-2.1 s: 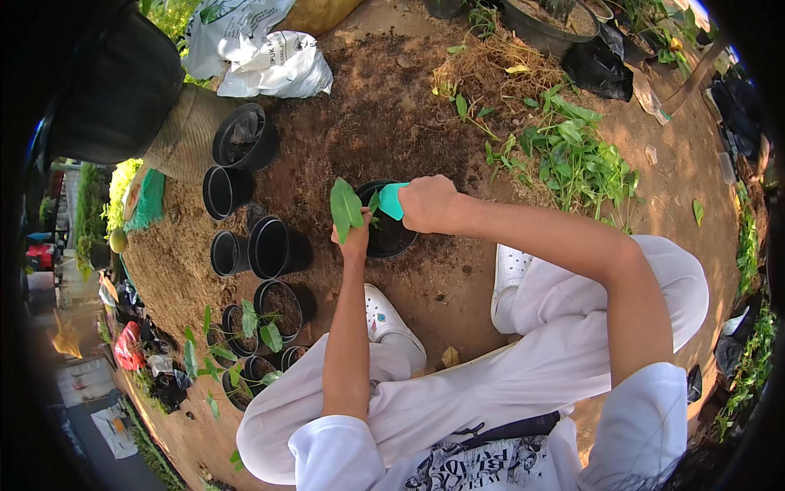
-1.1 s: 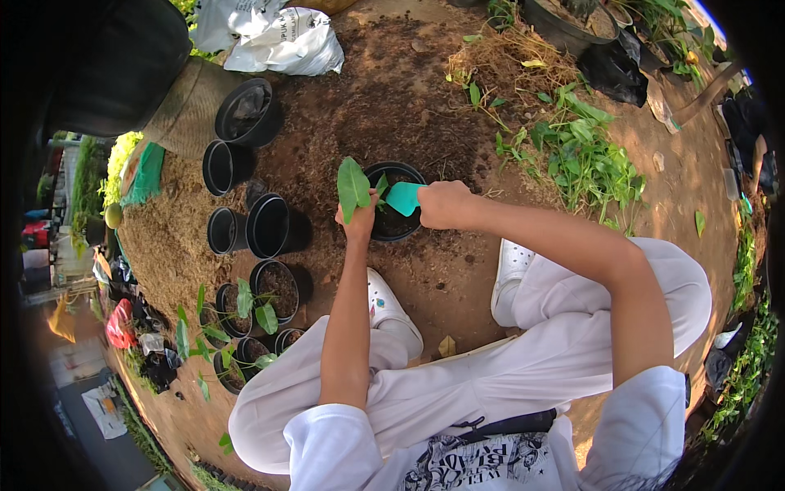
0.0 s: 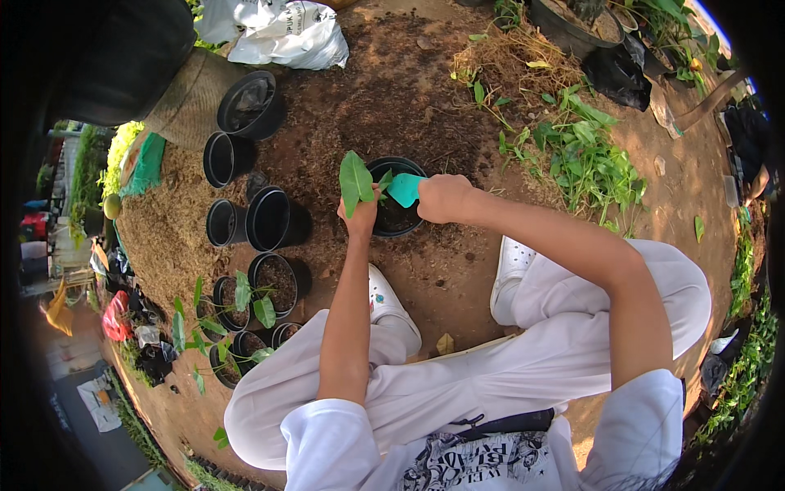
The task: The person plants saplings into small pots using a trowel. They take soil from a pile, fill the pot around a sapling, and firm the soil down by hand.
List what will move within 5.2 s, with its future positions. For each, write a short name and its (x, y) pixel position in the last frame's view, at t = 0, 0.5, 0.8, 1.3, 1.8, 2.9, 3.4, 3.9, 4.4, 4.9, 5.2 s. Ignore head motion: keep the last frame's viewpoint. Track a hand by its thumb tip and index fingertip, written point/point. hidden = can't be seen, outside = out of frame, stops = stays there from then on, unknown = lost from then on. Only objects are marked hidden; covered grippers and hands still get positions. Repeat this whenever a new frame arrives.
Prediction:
teal hand trowel: (408, 189) (405, 208) (407, 176) (408, 207) (403, 210) (406, 197) (406, 181) (410, 172) (405, 198) (409, 192) (402, 184)
right hand: (431, 208)/(434, 204) (434, 206)/(438, 209) (431, 193)/(431, 188) (430, 200)/(431, 196) (432, 198)/(424, 194) (433, 191)/(425, 186) (422, 169)/(432, 167) (435, 169)/(437, 165) (429, 208)/(435, 205) (434, 206)/(438, 204) (427, 197)/(432, 194)

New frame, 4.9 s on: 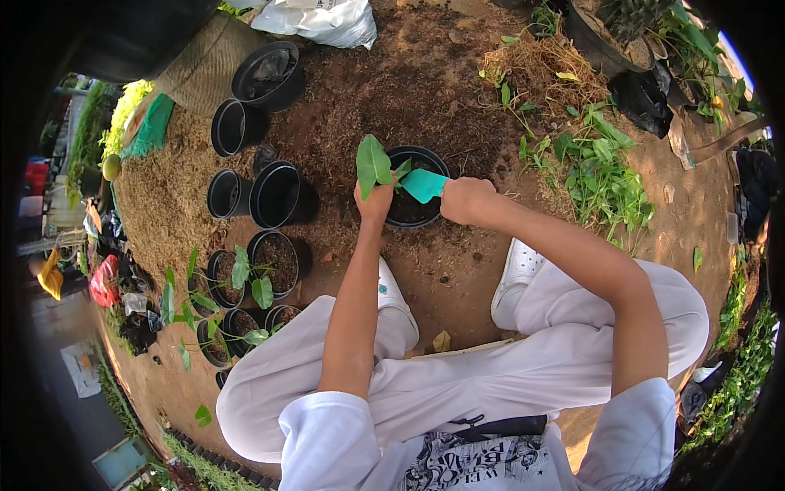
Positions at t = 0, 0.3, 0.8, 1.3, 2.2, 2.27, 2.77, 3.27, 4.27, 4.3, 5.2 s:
teal hand trowel: (428, 185) (422, 176) (424, 172) (420, 182) (415, 175) (417, 176) (425, 185) (428, 173) (422, 197) stops
right hand: (451, 203)/(455, 201) (447, 193)/(451, 190) (444, 190)/(455, 191) (448, 194)/(441, 183) (424, 182)/(420, 172) (422, 182)/(419, 171) (422, 191)/(426, 182) (429, 180)/(433, 171) (438, 215)/(424, 216) stops

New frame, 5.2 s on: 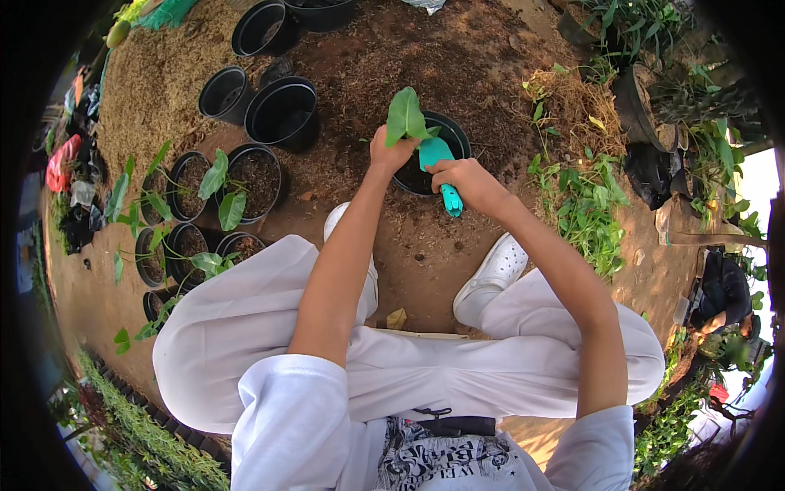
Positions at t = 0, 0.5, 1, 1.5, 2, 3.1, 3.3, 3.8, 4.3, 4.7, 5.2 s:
teal hand trowel: (440, 169) (439, 185) (456, 174) (439, 182) (418, 189) (426, 197) (422, 193) (422, 192) (427, 191) (429, 183) (433, 187)
broad-leaf sapling: (406, 118) (404, 118) (427, 123) (424, 122) (434, 126) stops
left hand: (418, 140)/(411, 129) (419, 139)/(415, 128) (433, 145)/(422, 126) (415, 134)/(417, 119) (379, 91)/(408, 113) (405, 99)/(414, 119) (407, 100)/(415, 120) (405, 107)/(411, 125) (400, 112)/(408, 125) (402, 114)/(409, 126) (408, 113)/(415, 124)
right hand: (444, 188)/(441, 185) (450, 203)/(443, 203) (452, 187)/(445, 186) (439, 199)/(433, 196) (424, 211)/(416, 203) (437, 218)/(434, 215) (431, 214)/(426, 211) (427, 211)/(423, 211) (431, 217)/(424, 214) (430, 207)/(424, 205) (429, 207)/(427, 207)

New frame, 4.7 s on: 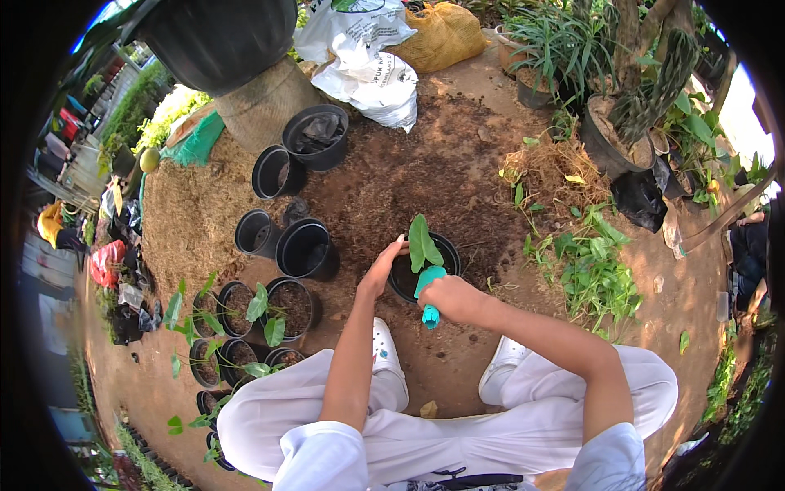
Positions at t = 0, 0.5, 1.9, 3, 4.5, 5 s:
teal hand trowel: (430, 292) (437, 293) (441, 283) (437, 285) (451, 268) (449, 275)
left hand: (399, 237)/(411, 244) (403, 236)/(415, 241) (402, 236)/(412, 240) (402, 234)/(415, 241) (389, 224)/(415, 238) unknown
right hand: (435, 312)/(429, 310) (436, 311)/(435, 311) (446, 297)/(446, 298) (443, 307)/(439, 307) (452, 275)/(452, 269) (456, 272)/(454, 270)

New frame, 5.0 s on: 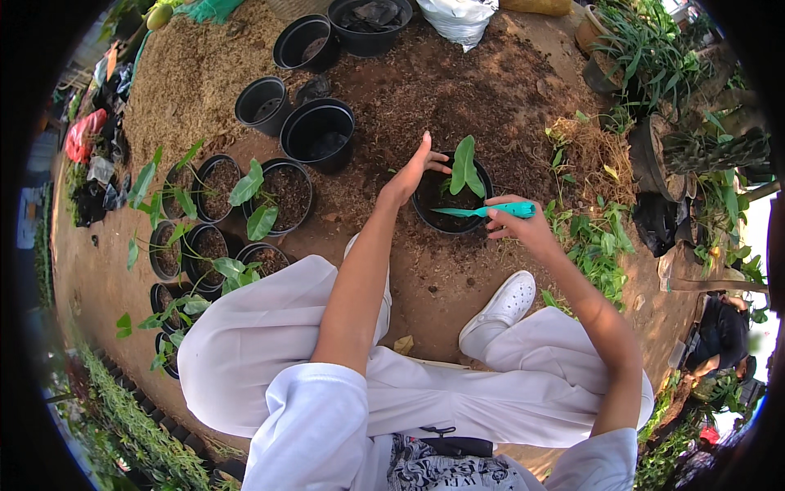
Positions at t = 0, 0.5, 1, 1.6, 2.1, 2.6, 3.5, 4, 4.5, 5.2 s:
teal hand trowel: (482, 211) (473, 217) (465, 216) (482, 213) (544, 199) (544, 236) (492, 187) (471, 179) (503, 167) (532, 192)
broad-leaf sapling: (465, 168) (465, 168) (465, 168) (465, 168) (465, 168) (465, 168) (442, 204) (446, 206) (453, 195) (452, 186)
black plastic pot with soil: (451, 195) (451, 195) (451, 195) (451, 195) (451, 195) (452, 194) (430, 225) (436, 223) (440, 215) (440, 216)
right hand: (493, 211)/(488, 207) (490, 223)/(486, 213) (481, 231)/(475, 221) (501, 218)/(494, 212) (594, 186)/(567, 191) (555, 256)/(551, 250) (492, 196)/(486, 193) (472, 177)/(465, 173) (505, 171)/(500, 164) (537, 193)/(527, 185)

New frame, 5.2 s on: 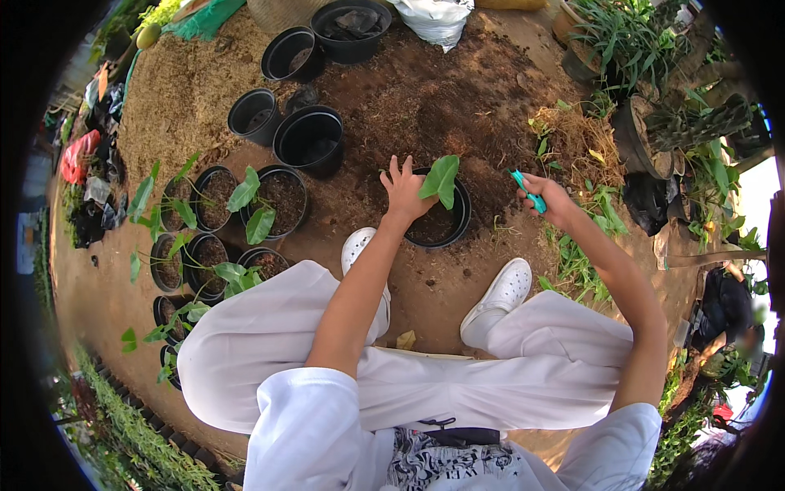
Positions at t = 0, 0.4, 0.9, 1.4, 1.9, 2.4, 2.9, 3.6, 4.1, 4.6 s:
teal hand trowel: (519, 179) (533, 221) (515, 231) (504, 229) (479, 226) (507, 215) (485, 172) (488, 165) (502, 207) (521, 160)
broad-leaf sapling: (440, 180) (418, 171) (415, 174) (420, 177) (421, 183) (432, 197) (440, 209) (436, 189) (426, 180) (415, 181)
left hand: (436, 199)/(429, 181) (424, 195)/(418, 165) (421, 196)/(412, 165) (422, 195)/(417, 168) (421, 192)/(420, 171) (428, 207)/(428, 199) (431, 224)/(432, 214) (431, 203)/(435, 193) (427, 196)/(427, 187) (418, 192)/(421, 185)
right hand: (523, 180)/(514, 174) (540, 226)/(527, 220) (527, 237)/(513, 236) (512, 235)/(504, 238) (496, 231)/(495, 240) (538, 221)/(524, 222) (518, 174)/(503, 172) (524, 169)/(525, 165) (537, 202)/(544, 208) (539, 175)/(546, 186)

